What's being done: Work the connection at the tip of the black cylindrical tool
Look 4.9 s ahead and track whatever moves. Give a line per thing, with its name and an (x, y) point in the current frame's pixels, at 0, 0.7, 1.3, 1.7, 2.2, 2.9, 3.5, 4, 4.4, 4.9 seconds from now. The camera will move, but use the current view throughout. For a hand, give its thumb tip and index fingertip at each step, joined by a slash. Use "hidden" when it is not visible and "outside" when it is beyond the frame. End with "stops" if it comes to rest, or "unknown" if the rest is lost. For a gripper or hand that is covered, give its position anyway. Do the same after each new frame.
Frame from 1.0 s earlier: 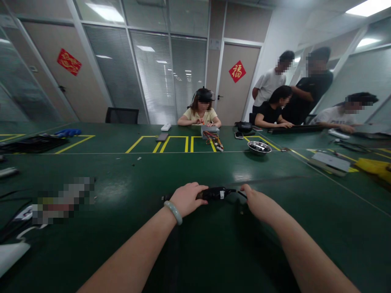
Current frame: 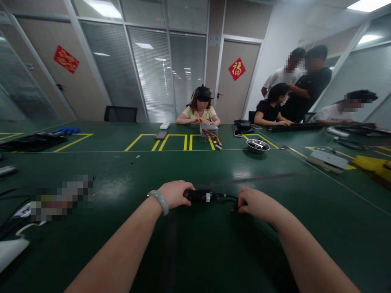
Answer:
left hand: (190, 204)/(193, 192) (216, 204)/(218, 194) (216, 204)/(218, 198) (216, 202)/(217, 198) (215, 202)/(217, 198) (215, 202)/(216, 199) (215, 203)/(216, 199) (217, 202)/(219, 198) (217, 202)/(219, 196) (217, 202)/(218, 199)
right hand: (242, 210)/(242, 210) (229, 197)/(228, 195) (226, 190)/(226, 191) (225, 195)/(226, 195) (226, 197)/(225, 197) (226, 199)/(223, 200) (223, 201)/(223, 200) stops

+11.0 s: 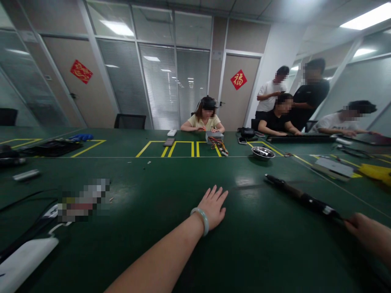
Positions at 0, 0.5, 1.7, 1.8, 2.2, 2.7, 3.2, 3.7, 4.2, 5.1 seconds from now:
black cylindrical electric screwdriver with cord: (253, 200) (308, 198) (308, 198) (308, 198) (309, 198) (276, 196) (223, 194) (214, 205) (216, 204) (202, 199)

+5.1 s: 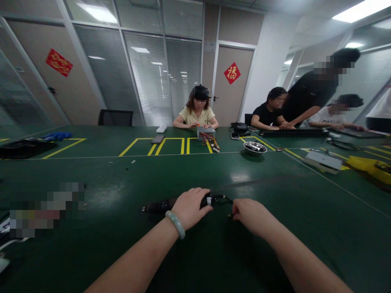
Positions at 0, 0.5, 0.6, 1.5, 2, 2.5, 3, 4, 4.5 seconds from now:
left hand: (212, 209)/(210, 192) (206, 207)/(207, 196) (205, 207)/(206, 196) (211, 209)/(212, 204) (210, 208)/(212, 202) (209, 213)/(212, 207) stops
right hand: (237, 216)/(235, 214) (230, 191)/(229, 191) (227, 197)/(225, 196) (222, 206)/(220, 205) (225, 208)/(223, 206) (223, 209)/(221, 208) stops

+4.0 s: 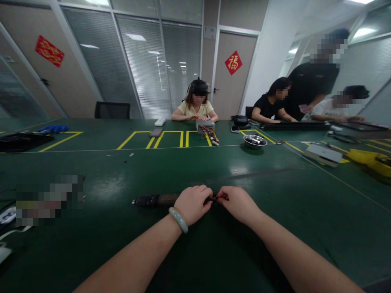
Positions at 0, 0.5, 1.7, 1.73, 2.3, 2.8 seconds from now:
black cylindrical electric screwdriver with cord: (173, 199) (173, 200) (173, 200) (172, 200) (173, 201) (258, 181)
left hand: (211, 202)/(211, 199) (210, 202)/(210, 200) (211, 202)/(210, 198) (211, 202)/(210, 198) (213, 203)/(216, 187) (215, 204)/(219, 181)
right hand: (221, 199)/(219, 200) (219, 200)/(217, 201) (219, 197)/(216, 199) (218, 197)/(216, 199) (218, 195)/(216, 193) (299, 194)/(298, 196)

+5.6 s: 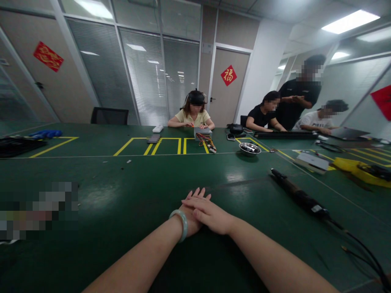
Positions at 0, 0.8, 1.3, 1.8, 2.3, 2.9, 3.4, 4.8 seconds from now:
black cylindrical electric screwdriver with cord: (299, 195) (299, 195) (299, 195) (290, 190) (232, 188) (165, 204) (170, 203) (179, 202)
right hand: (193, 212)/(183, 203) (266, 173)/(269, 170) (334, 203)/(350, 203) (298, 200)/(306, 197) (252, 197)/(251, 184) (198, 205)/(190, 191) (220, 199)/(218, 189) (239, 193)/(240, 195)

